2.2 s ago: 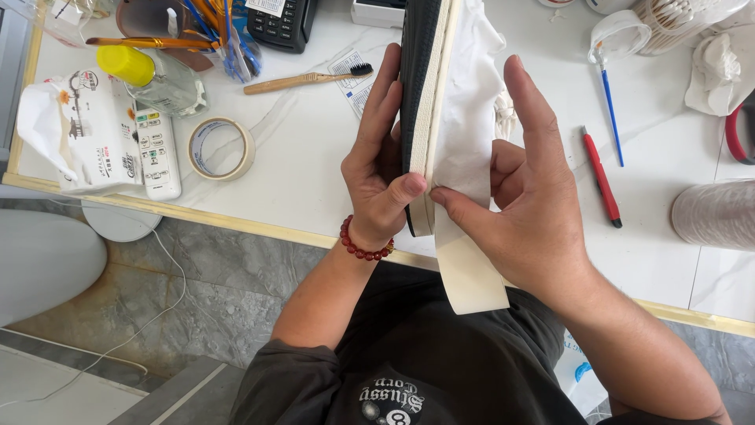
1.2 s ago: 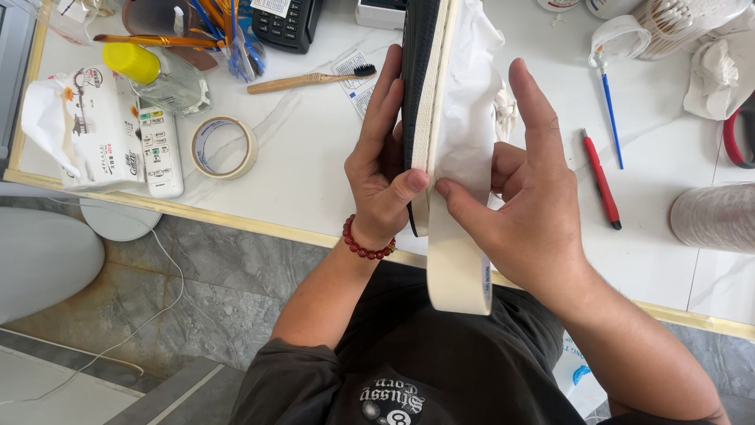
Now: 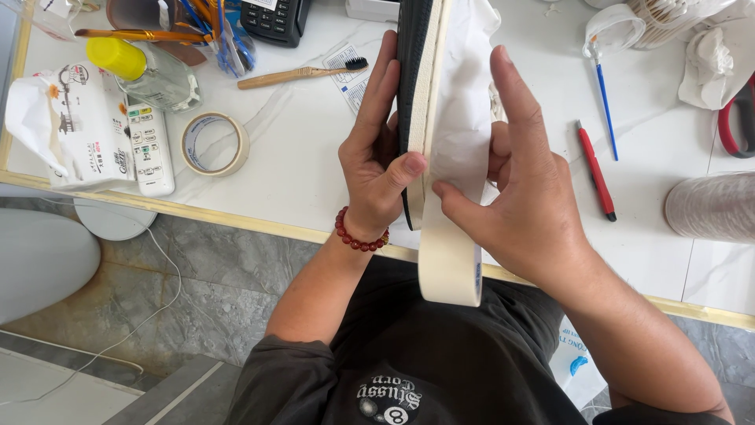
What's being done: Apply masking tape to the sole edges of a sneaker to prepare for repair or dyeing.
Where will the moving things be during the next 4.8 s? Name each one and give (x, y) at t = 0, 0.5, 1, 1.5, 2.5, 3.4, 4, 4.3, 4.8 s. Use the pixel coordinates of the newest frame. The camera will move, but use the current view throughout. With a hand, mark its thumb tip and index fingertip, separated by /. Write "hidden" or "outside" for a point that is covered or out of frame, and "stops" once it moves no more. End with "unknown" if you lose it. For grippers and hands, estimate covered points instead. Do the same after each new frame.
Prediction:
white sneaker with black sole: (441, 94) (448, 98) (450, 92) (474, 104) (470, 123) (430, 102) (428, 95) (428, 95) (430, 82)
wide masking tape roll: (449, 270) (447, 272) (477, 278) (502, 311) (495, 342) (455, 268) (457, 262) (467, 277) (465, 285)
left hand: (416, 162)/(395, 74) (431, 150)/(381, 31) (470, 113)/(428, 25) (491, 134)/(445, 45) (480, 161)/(407, 41) (438, 113)/(391, 37) (433, 112)/(391, 37) (430, 125)/(375, 34) (434, 170)/(393, 47)
right hand: (450, 188)/(511, 56) (446, 184)/(511, 55) (460, 191)/(561, 39) (466, 205)/(592, 55) (468, 222)/(602, 65) (439, 188)/(495, 55) (446, 194)/(484, 53) (427, 165)/(479, 59) (423, 116)/outside

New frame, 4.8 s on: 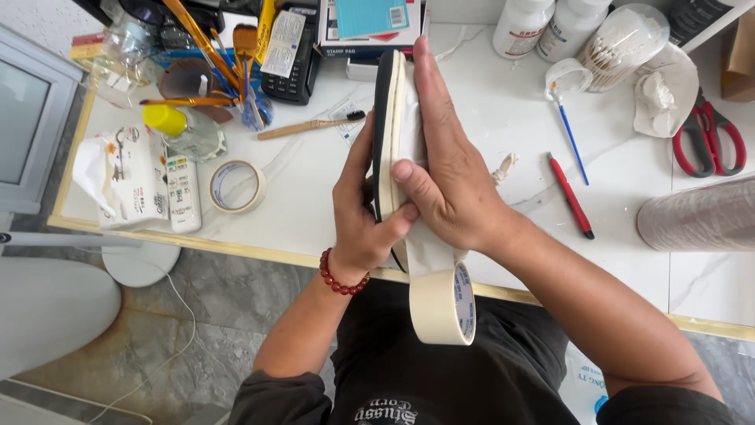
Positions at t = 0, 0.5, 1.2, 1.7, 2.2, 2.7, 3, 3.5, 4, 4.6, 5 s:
white sneaker with black sole: (401, 142) (394, 128) (402, 136) (389, 132) (391, 123) (392, 122) (391, 120) (394, 123) stops
wide masking tape roll: (444, 306) (442, 253) (463, 266) (464, 256) (460, 230) (442, 217) (465, 222) (462, 222) stops
left hand: (411, 209)/(372, 115) (386, 139)/(334, 81) (406, 142)/(348, 85) (382, 136)/(324, 86) (380, 147)/(330, 89) (374, 151)/(339, 90) (371, 154)/(339, 90) (376, 154)/(342, 94) (383, 158)/(345, 101) stops
right hand: (396, 168)/(434, 69) (430, 289)/(458, 216) (446, 254)/(437, 198) (440, 247)/(477, 182) (410, 164)/(440, 119) (401, 161)/(434, 101) (407, 143)/(440, 69) (402, 161)/(438, 74) (405, 151)/(437, 68) (403, 157)/(448, 62) (406, 161)/(448, 67)

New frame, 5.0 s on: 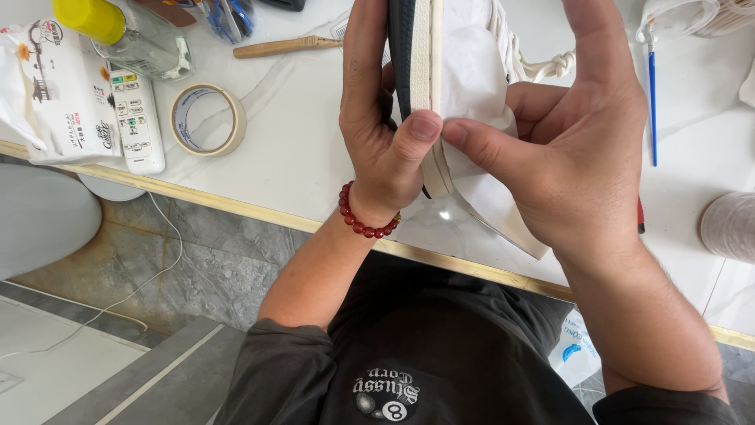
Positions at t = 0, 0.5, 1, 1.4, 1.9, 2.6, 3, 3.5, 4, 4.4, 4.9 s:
white sneaker with black sole: (453, 71) (449, 70) (454, 70) (459, 71) (457, 69) (460, 73) (459, 75) (457, 76) (459, 82) (479, 84) (472, 91)
wide masking tape roll: (517, 231) (512, 237) (519, 240) (510, 239) (504, 235) (508, 249) (501, 258) (497, 264) (495, 261) (495, 255) (493, 262)
left hand: (427, 126)/(379, 11) (422, 121)/(374, 9) (423, 126)/(380, 1) (438, 108)/outside (413, 112)/outside (428, 127)/outside (426, 120)/outside (422, 113)/outside (434, 120)/outside (473, 134)/(429, 23) (459, 138)/(414, 22)
right hand: (458, 129)/outside (453, 135)/outside (457, 145)/outside (457, 140)/outside (439, 138)/outside (457, 134)/outside (454, 147)/(569, 12) (430, 135)/(457, 89) (475, 141)/(519, 89) (509, 127)/(567, 48) (462, 147)/(552, 63)

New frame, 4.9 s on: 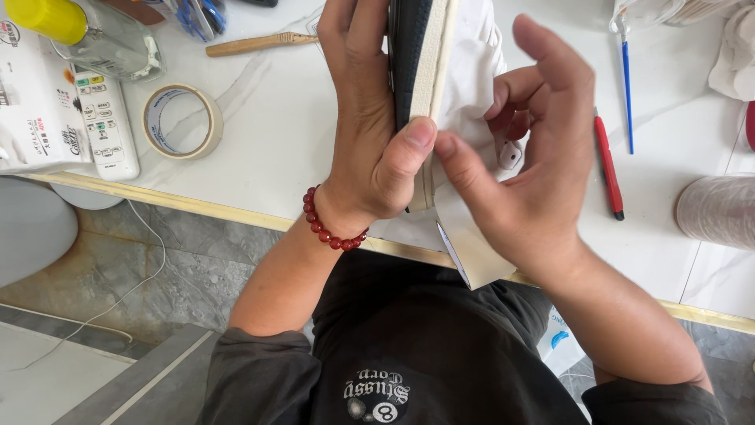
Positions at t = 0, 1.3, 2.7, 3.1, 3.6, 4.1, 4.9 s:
white sneaker with black sole: (446, 80) (441, 88) (435, 110) (434, 121) (425, 127) (425, 127) (415, 136)
wide masking tape roll: (475, 254) (478, 256) (466, 290) (467, 304) (466, 309) (470, 311) (471, 331)
left hand: (435, 128)/(382, 11) (410, 93)/(364, 3) (402, 108)/(362, 40) (389, 110)/(357, 36) (379, 106)/(347, 54) (372, 116)/(340, 54) (343, 97)/(328, 33)
right hand: (439, 138)/(524, 48) (431, 165)/(547, 14) (443, 181)/(538, 43) (444, 166)/(547, 48) (445, 189)/(538, 78) (445, 183)/(571, 64) (432, 215)/(531, 84)

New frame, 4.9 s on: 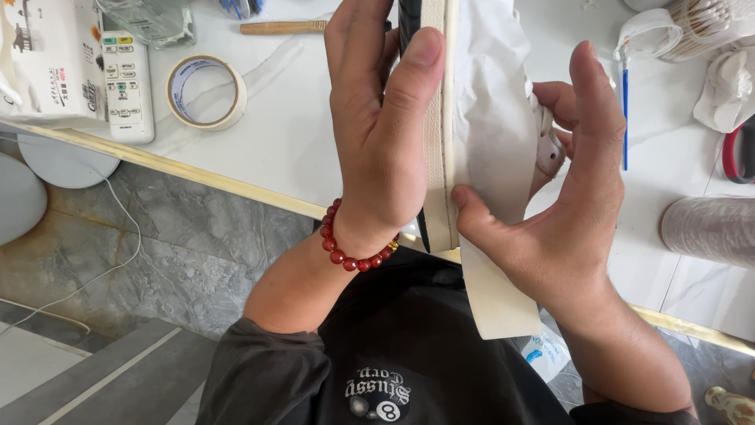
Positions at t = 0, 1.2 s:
white sneaker with black sole: (472, 106) (490, 107)
left hand: (417, 53)/outside (430, 92)/(409, 23)
right hand: (465, 193)/(595, 64) (469, 169)/(642, 76)

